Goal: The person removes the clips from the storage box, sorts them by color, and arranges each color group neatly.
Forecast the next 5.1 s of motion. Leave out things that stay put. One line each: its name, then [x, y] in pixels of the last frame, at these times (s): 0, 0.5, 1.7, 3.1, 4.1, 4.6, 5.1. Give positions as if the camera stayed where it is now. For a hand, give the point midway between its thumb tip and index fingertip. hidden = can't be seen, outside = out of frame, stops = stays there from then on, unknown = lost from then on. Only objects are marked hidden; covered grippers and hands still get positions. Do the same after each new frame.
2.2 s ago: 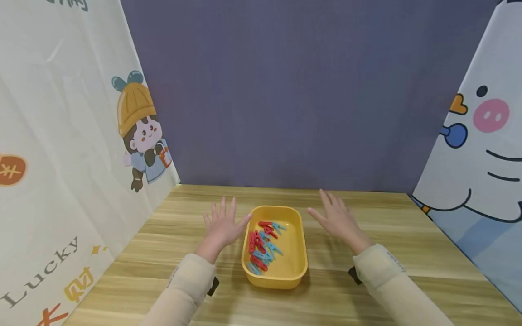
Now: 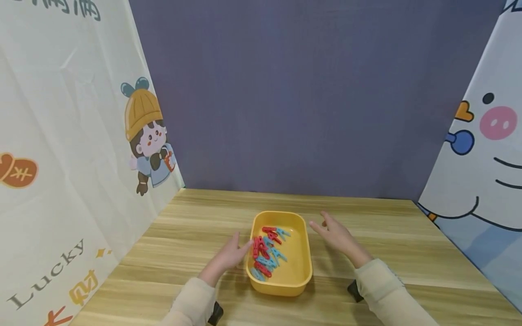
left hand: [246, 238] [254, 252] [249, 256] [237, 258] [226, 258] [221, 258] [215, 258]
right hand: [319, 218] [315, 223] [306, 236] [284, 237] [265, 240] [256, 240] [250, 243]

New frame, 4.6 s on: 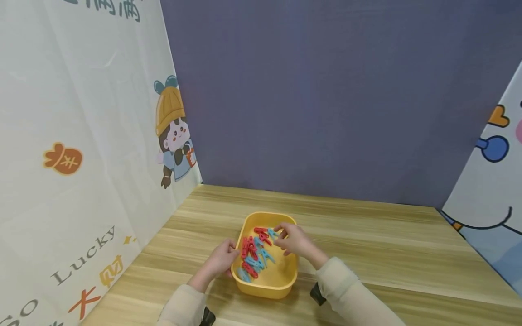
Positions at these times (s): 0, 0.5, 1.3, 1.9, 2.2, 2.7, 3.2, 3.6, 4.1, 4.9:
blue plastic clip: [266, 256] [266, 256] [266, 256] [266, 256] [266, 256] [266, 256] [250, 255] [247, 257] [242, 262] [242, 265]
left hand: [240, 254] [234, 253] [230, 254] stops
right hand: [275, 239] [269, 241] [262, 245] [258, 250] [257, 251] [257, 253] [255, 261] [252, 264] [248, 265] [246, 266]

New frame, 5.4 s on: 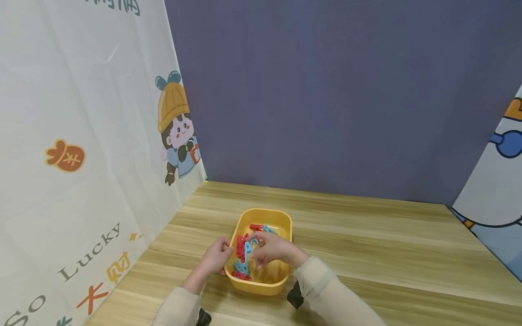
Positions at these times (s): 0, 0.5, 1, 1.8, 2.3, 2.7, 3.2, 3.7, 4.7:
blue plastic clip: [248, 249] [255, 240] [267, 230] [285, 215] [295, 212] [303, 215] [309, 223] [309, 232] [307, 244]
right hand: [249, 252] [256, 240] [267, 229] [288, 214] [299, 213] [308, 215] [313, 222] [313, 231] [311, 244]

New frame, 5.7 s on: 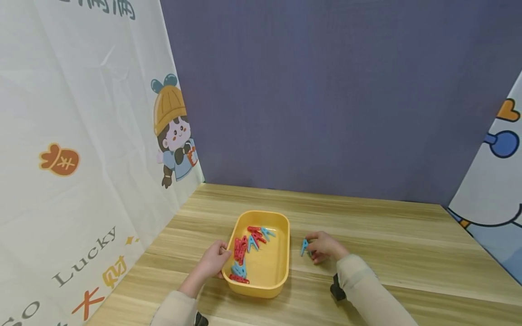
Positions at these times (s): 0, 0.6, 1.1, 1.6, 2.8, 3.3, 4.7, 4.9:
right hand: [309, 247] [310, 239] [304, 227] [290, 222] [250, 251] [242, 264] [234, 280] [234, 281]

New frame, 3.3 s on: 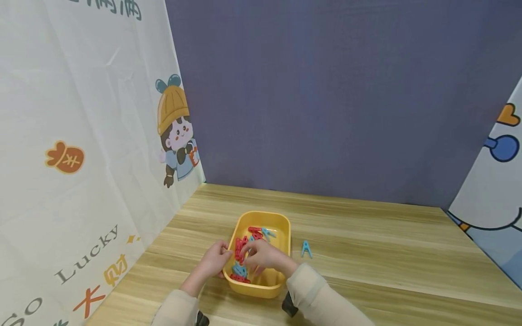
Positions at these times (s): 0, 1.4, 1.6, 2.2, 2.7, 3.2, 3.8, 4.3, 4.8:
blue plastic clip: [239, 270] [235, 274] [235, 275] [236, 273] [239, 266] [244, 261] [250, 254] [253, 250] [261, 242]
right hand: [244, 264] [235, 280] [236, 281] [237, 279] [240, 270] [245, 261] [249, 250] [254, 247] [262, 241]

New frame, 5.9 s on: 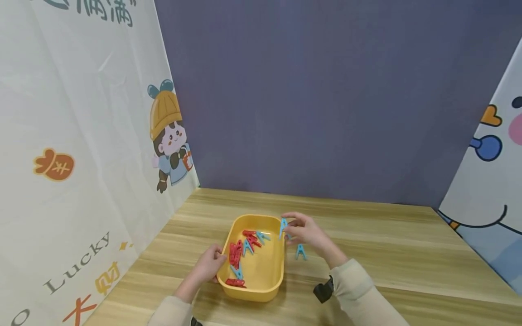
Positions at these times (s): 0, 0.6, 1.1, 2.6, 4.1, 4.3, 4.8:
blue plastic clip: [283, 226] [295, 225] [303, 225] [315, 237] [314, 249] stops
right hand: [285, 225] [298, 223] [306, 223] [319, 235] [317, 248] stops

